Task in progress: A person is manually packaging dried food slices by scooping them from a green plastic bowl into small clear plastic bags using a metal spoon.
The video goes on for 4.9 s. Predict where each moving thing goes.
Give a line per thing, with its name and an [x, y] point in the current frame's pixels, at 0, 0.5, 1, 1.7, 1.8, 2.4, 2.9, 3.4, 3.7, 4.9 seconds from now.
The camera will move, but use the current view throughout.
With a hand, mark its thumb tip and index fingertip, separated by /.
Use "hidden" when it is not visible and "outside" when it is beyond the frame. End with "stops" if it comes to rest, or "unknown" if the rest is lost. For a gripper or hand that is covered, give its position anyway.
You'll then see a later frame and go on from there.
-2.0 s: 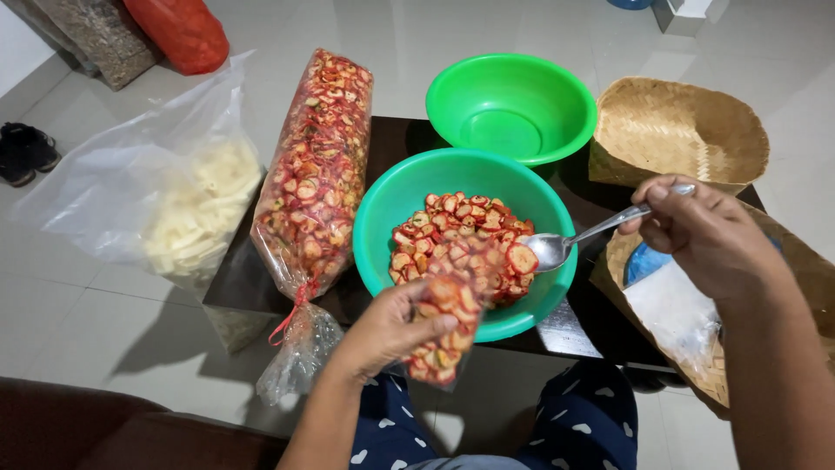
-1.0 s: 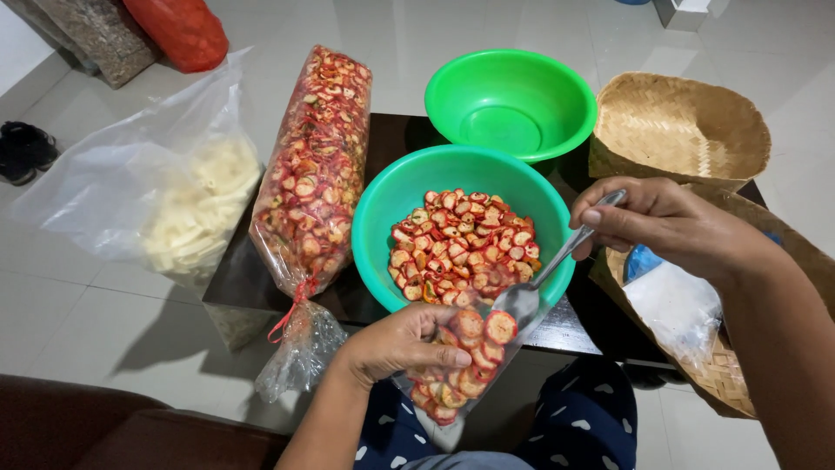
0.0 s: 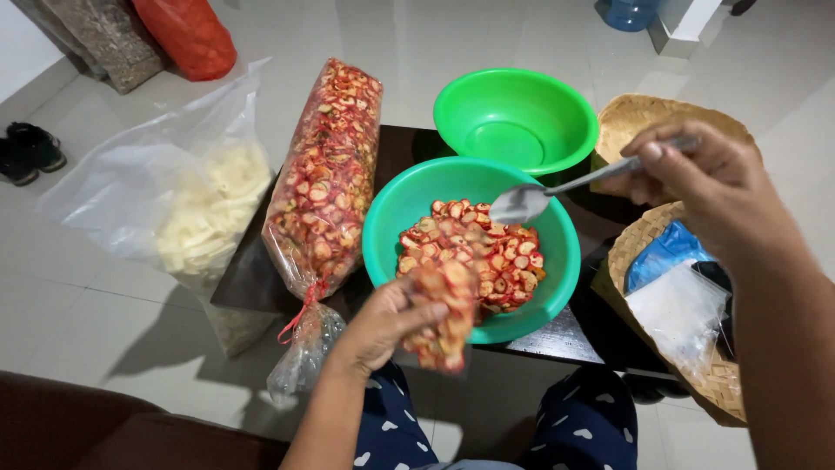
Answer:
small clear plastic bag of dried slices: [442, 305] [411, 259] [440, 250] [492, 271] [493, 269] [493, 265] [497, 272] [506, 279] [512, 293] [506, 295]
metal spoon: [582, 180] [541, 282] [534, 321] [556, 339] stops
left hand: [446, 314]/[448, 294] [396, 247]/[406, 238] [415, 231]/[429, 228] [468, 251]/[479, 243] [466, 249]/[478, 242] [468, 214]/[475, 204] [475, 216]/[489, 211] [487, 224]/[499, 218] [504, 245]/[516, 237] [488, 241]/[504, 231]
right hand: [648, 158]/[629, 165] [555, 300]/[536, 290] [526, 365]/[525, 326] [520, 225]/[508, 221] [513, 221]/[500, 223] [520, 219]/[514, 199] [530, 221]/[520, 225] [531, 227]/[526, 231] [518, 243]/[541, 192] [537, 257]/[526, 245]

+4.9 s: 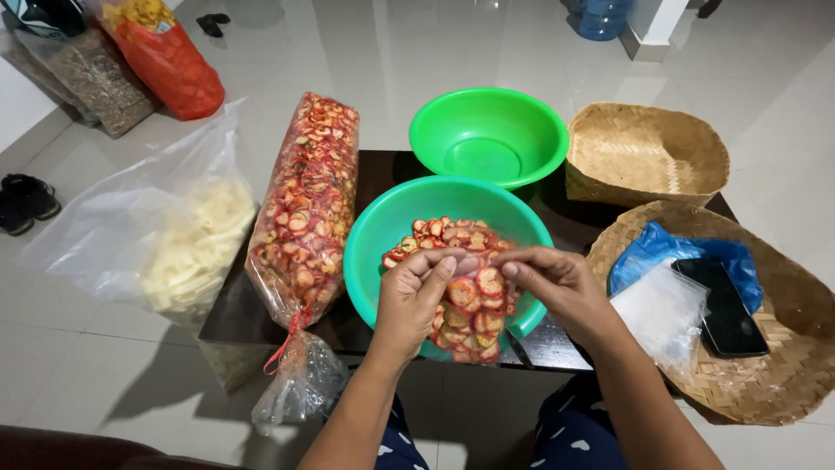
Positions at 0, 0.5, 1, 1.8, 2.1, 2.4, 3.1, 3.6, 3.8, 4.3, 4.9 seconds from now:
small clear plastic bag of dried slices: [475, 309] [479, 318] [485, 328] [493, 333] [494, 333] [492, 329] [483, 313] [485, 301] [483, 300] [482, 302] [487, 306]
left hand: [452, 258]/[467, 248] [456, 265]/[470, 255] [460, 267]/[470, 248] [455, 275]/[453, 289] [441, 287]/[437, 293] [481, 304]/[452, 289] [480, 292]/[449, 278] [439, 275]/[462, 246] [457, 272]/[467, 256] [450, 265]/[471, 260] [492, 287]/[488, 268]
right hand: [502, 270]/[492, 258] [518, 276]/[506, 261] [526, 282]/[516, 269] [543, 294]/[528, 298] [546, 297]/[529, 303] [544, 297]/[525, 303] [516, 290]/[514, 289] [529, 275]/[524, 282] [527, 273]/[522, 281] [525, 276]/[521, 286] [494, 302]/[531, 247]

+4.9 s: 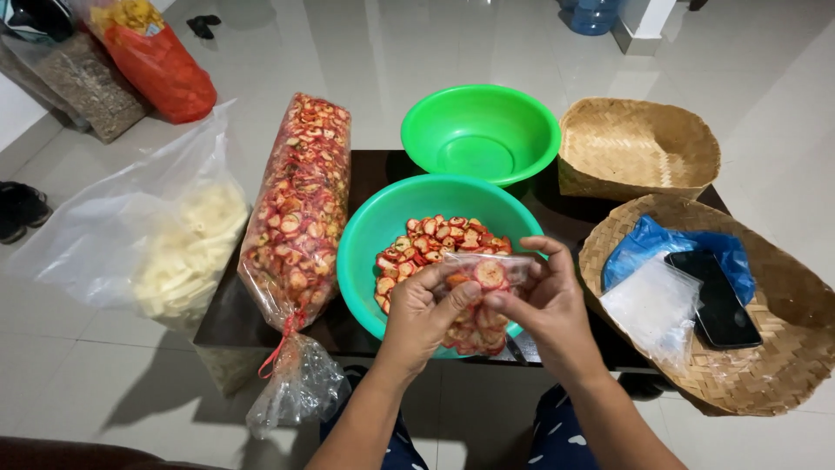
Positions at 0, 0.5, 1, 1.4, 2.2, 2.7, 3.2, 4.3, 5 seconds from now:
small clear plastic bag of dried slices: [479, 304] [475, 303] [475, 301] [480, 305] [478, 295] [478, 296] [485, 304] [464, 272] [486, 292]
left hand: [483, 285]/[479, 266] [472, 282]/[470, 264] [454, 259]/[469, 251] [454, 259]/[462, 244] [465, 271]/[465, 255] [446, 263]/[450, 245] [474, 275]/[479, 269] [448, 260]/[448, 244] [466, 261]/[445, 224]
right hand: [486, 300]/[523, 245] [516, 274]/[519, 247] [509, 264]/[507, 260] [513, 259]/[510, 258] [509, 269]/[506, 271] [512, 268]/[509, 270] [490, 281]/[495, 266] [476, 299]/[484, 249] [521, 264]/[500, 250]

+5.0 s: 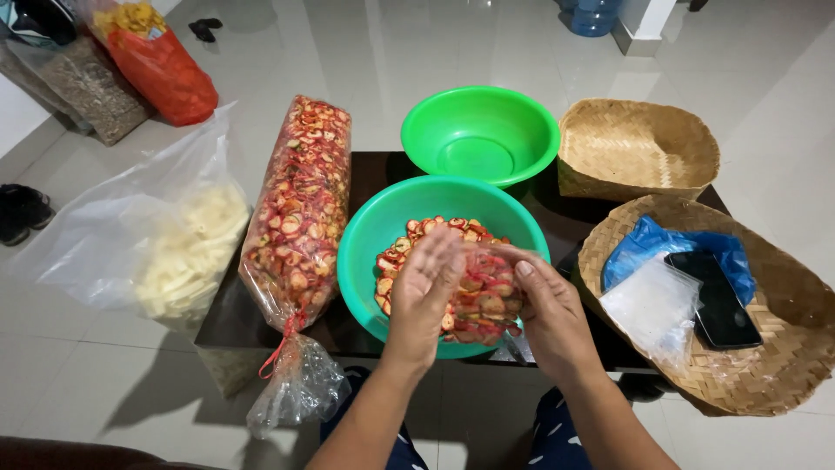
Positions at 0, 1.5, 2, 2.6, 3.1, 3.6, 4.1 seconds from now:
small clear plastic bag of dried slices: [484, 292] [491, 319] [492, 318] [490, 306] [492, 304] [482, 311] [477, 310]
left hand: [463, 262]/[442, 225] [501, 300]/[493, 276] [477, 274]/[487, 268] [465, 279]/[471, 271] [465, 277]/[470, 272] [493, 289]/[489, 269] [479, 287]/[476, 267]
right hand: [518, 265]/[497, 251] [514, 273]/[506, 269] [518, 272]/[511, 270] [514, 273]/[506, 272] [512, 281]/[510, 267] [501, 285]/[500, 269] [519, 280]/[515, 272]

